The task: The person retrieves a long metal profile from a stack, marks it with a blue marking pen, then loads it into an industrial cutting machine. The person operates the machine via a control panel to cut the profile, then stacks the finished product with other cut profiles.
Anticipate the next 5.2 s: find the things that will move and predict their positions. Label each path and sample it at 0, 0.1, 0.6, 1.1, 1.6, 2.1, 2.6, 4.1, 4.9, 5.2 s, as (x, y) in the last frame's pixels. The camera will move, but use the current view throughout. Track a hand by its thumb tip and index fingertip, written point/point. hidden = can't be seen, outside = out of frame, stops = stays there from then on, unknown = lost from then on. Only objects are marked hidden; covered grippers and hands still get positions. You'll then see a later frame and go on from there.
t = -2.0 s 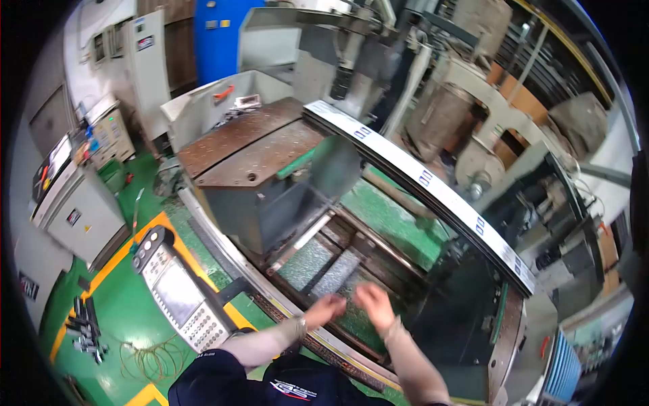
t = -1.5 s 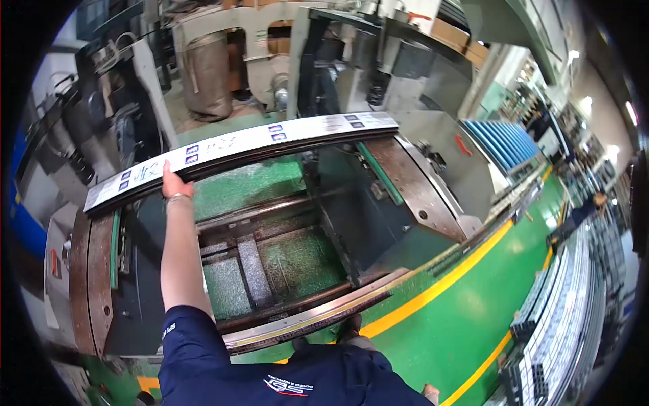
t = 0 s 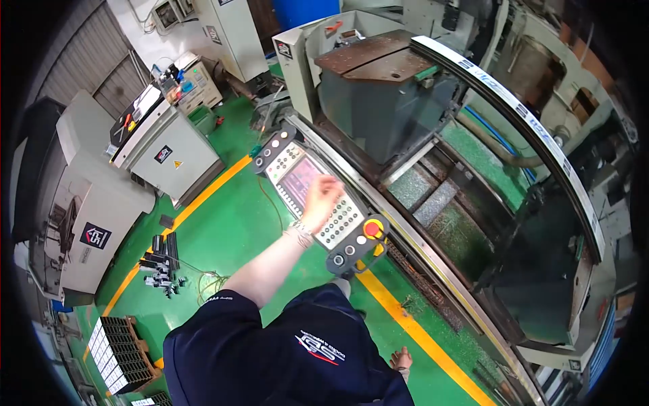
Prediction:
green air blow gun with hose: (257, 149) (257, 149) (254, 150) (293, 95) (341, 40) (339, 46) (318, 55) (536, 302) (459, 126) (381, 55)
left hand: (338, 185)/(334, 182) (295, 176)/(286, 174) (253, 153)/(257, 150) (273, 74)/(277, 75) (342, 34)/(338, 44) (342, 40)/(338, 52) (318, 49)/(321, 65) (242, 217)/(238, 214) (234, 201)/(231, 209) (225, 186)/(223, 195)
right hand: (406, 346)/(404, 349) (403, 349)/(401, 351) (357, 309)/(354, 312) (292, 296)/(290, 304) (288, 298)/(288, 302) (314, 290)/(317, 294) (294, 227)/(309, 233) (530, 305)/(523, 312) (460, 144)/(476, 151) (369, 60)/(391, 63)

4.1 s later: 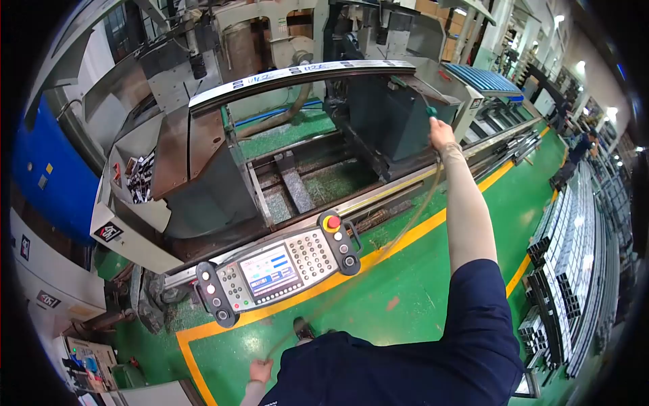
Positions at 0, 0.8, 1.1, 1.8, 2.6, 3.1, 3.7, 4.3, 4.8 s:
long metal profile with white label film: (292, 73) (292, 73) (292, 73) (292, 73) (292, 73) (292, 73) (306, 71) (360, 92) (489, 247)
green air blow gun with hose: (431, 113) (309, 107) (213, 123) (151, 163) (193, 303) hidden hidden hidden hidden
left hand: (274, 358)/(268, 363) (254, 361)/(262, 368) (232, 369)/(241, 375) (175, 338)/(172, 331) (203, 307)/(200, 306) (276, 177)/(269, 171) (298, 75)/(287, 71) (317, 95)/(322, 93) (477, 228)/(486, 203)
right hand: (433, 116)/(433, 124) (332, 110)/(336, 107) (227, 128)/(237, 119) (177, 173)/(193, 165) (273, 332)/(275, 321) (393, 320)/(393, 316) (405, 364)/(402, 368) (409, 341)/(410, 345) (441, 388)/(438, 386)

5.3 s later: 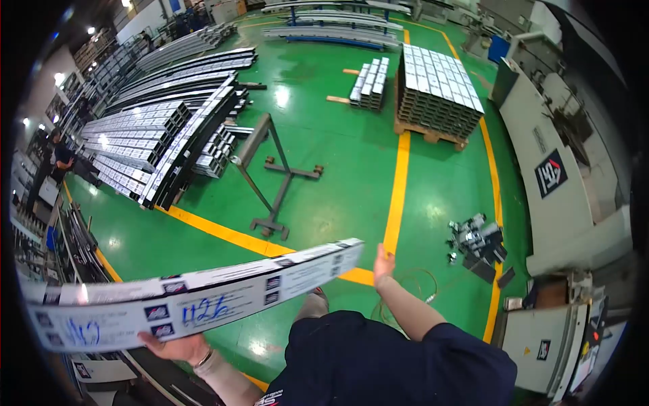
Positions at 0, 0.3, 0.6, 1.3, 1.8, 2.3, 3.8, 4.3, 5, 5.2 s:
long metal profile with white label film: (188, 307) (217, 206) (234, 168) (264, 186) (411, 138) (475, 101) (504, 101) (487, 95) (452, 144) (454, 147)
left hand: (142, 333)/(141, 297) (180, 189)/(192, 177) (206, 160)/(213, 155) (248, 158)/(261, 161) (414, 113)/(419, 121) (510, 133)/(506, 131) (513, 135)/(504, 137) (517, 146)/(512, 158) (515, 175)/(507, 173) (513, 179)/(506, 176)
right hand: (380, 245)/(384, 251) (401, 221)/(387, 222) (361, 212)/(349, 215) (404, 280)/(395, 284) (465, 281)/(458, 277) (525, 215)/(517, 209) (501, 97)/(496, 99) (479, 82)/(475, 86) (444, 133)/(442, 144) (439, 137)/(438, 148)

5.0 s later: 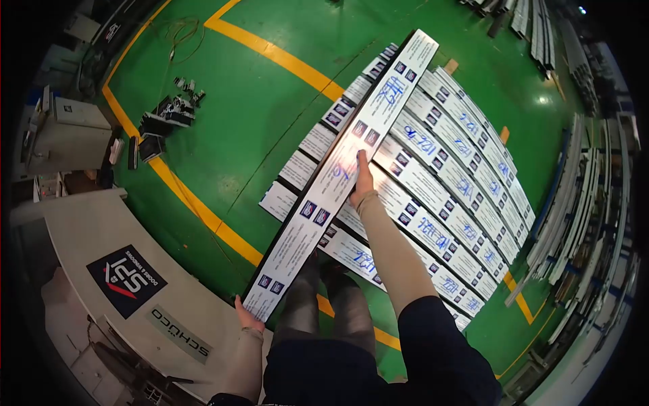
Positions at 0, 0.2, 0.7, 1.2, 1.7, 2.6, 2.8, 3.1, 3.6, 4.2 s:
long metal profile with white label film: (340, 173) (330, 169) (321, 157) (320, 157) (319, 154) (298, 151) (307, 153) (306, 152) (309, 151) (315, 155)
left hand: (237, 295)/(255, 289) (228, 284)/(248, 279) (218, 264)/(237, 261) (220, 257)/(227, 260) (305, 180)/(280, 152) (303, 176)/(286, 154) (301, 174)/(285, 153) (302, 173)/(285, 151) (304, 173)/(285, 150) (213, 256)/(213, 265)
right hand: (364, 152)/(348, 153) (357, 139)/(342, 140) (349, 124)/(341, 138) (343, 125)/(344, 153) (343, 124)/(343, 148) (313, 80)/(343, 66) (307, 109)/(324, 94) (308, 109)/(325, 97) (307, 109)/(325, 98) (319, 128)/(364, 123)

